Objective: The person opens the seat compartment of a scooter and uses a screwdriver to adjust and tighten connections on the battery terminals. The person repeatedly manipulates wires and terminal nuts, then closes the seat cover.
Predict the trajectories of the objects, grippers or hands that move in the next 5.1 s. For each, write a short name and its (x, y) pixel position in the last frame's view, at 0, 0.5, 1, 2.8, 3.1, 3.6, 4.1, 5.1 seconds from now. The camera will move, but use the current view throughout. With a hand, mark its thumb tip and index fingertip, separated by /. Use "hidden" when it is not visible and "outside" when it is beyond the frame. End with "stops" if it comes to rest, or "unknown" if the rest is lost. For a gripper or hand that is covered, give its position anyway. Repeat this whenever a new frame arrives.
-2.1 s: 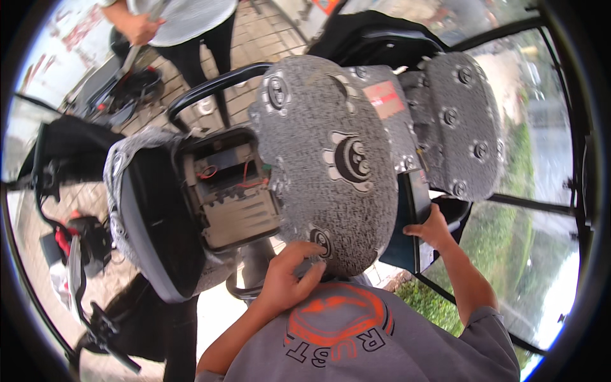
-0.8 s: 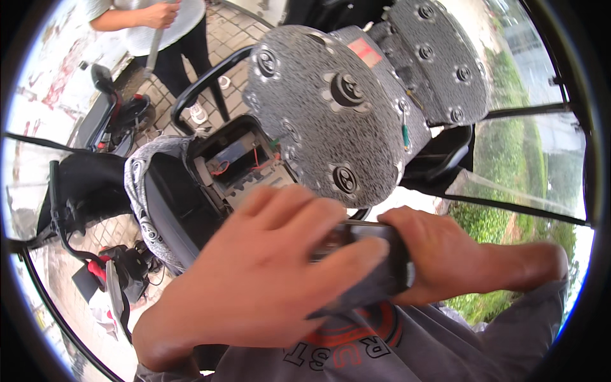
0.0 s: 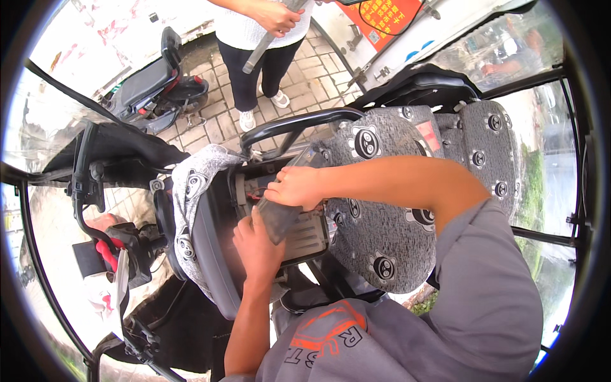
black rectangular battery: (291, 196) (281, 190) (283, 192) (288, 203) (292, 203) (291, 200) (289, 202) (284, 210)
looped red battery wire: hidden hidden hidden hidden (269, 197) (269, 183) (262, 192) (262, 192)
left hand: (277, 242)/(254, 210) (275, 222)/(258, 201) (272, 222)/(260, 196) (259, 195)/(256, 194) (259, 200)/(259, 202) (267, 178)/(269, 185) (267, 218)/(264, 195) (260, 222)/(261, 200)
right hand: (301, 202)/(272, 194) (294, 193)/(270, 187) (292, 197)/(275, 186) (282, 211)/(276, 201) (283, 210)/(280, 201) (280, 207)/(279, 199) (283, 212)/(275, 194) (272, 205)/(271, 198)

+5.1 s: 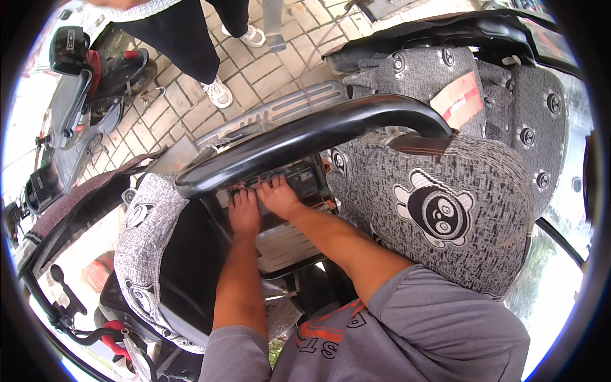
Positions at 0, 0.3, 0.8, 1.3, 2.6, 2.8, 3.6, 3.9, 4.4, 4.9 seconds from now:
black rectangular battery: (283, 197) (285, 199) (272, 193) stops
green-handled screwdriver: hidden hidden hidden (499, 254) (490, 229) (523, 278) (530, 298) stops
left hand: (256, 215)/(250, 189) (256, 210)/(249, 185) (269, 216)/(258, 211) (290, 237)/(286, 228) (314, 283)/(306, 273) (299, 234)/(294, 225) (299, 182)/(297, 180) (295, 175)/(293, 176) (293, 177)/(289, 177) (293, 174)/(285, 177)
right hand: (266, 194)/(262, 185) (264, 192)/(261, 181) (268, 206)/(269, 197) (293, 310)/(295, 293) (487, 220)/(483, 220) (525, 263)/(522, 257) (530, 300)/(529, 282) (529, 300)/(527, 283) (527, 304)/(528, 285) (526, 310)/(530, 286)

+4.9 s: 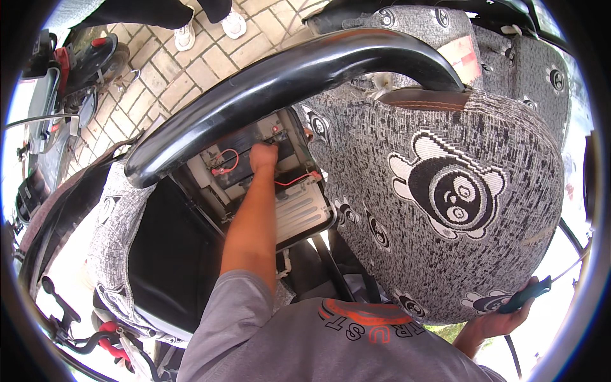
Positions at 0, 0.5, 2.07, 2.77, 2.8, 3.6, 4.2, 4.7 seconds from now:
green-handled screwdriver: (536, 290) (533, 291) (486, 202) (535, 227) (542, 255) (236, 163) (237, 165) (239, 168)
left hand: (276, 145)/(268, 148) (237, 151)/(246, 157) (203, 162)/(207, 160) (222, 174)/(221, 171) (223, 174)/(222, 171) (237, 172)/(237, 166) stops
right hand: (528, 298)/(534, 273) (528, 294)/(532, 272) (471, 185)/(469, 183) (529, 195)/(528, 190) (546, 223)/(544, 218) (239, 170)/(243, 168) stops

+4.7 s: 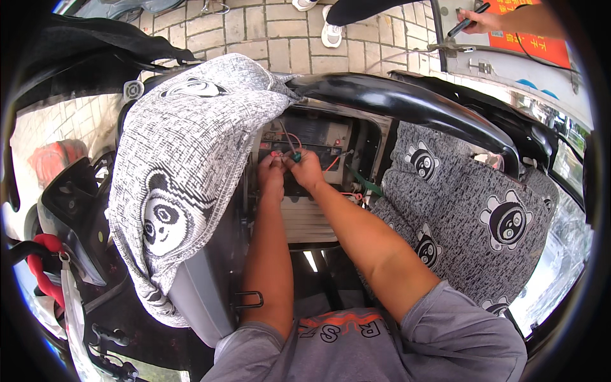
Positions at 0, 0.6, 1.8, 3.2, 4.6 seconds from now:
green-handled screwdriver: (295, 154) (298, 177) (289, 171) (281, 165) (277, 161)
left hand: (277, 155)/(280, 151) (273, 152)/(272, 148) (267, 156)/(268, 148) (269, 150)/(281, 144) (259, 152)/(275, 150)
right hand: (284, 159)/(286, 158) (298, 188)/(302, 170) (285, 182)/(287, 175) (293, 178)/(294, 155) (279, 179)/(281, 161)

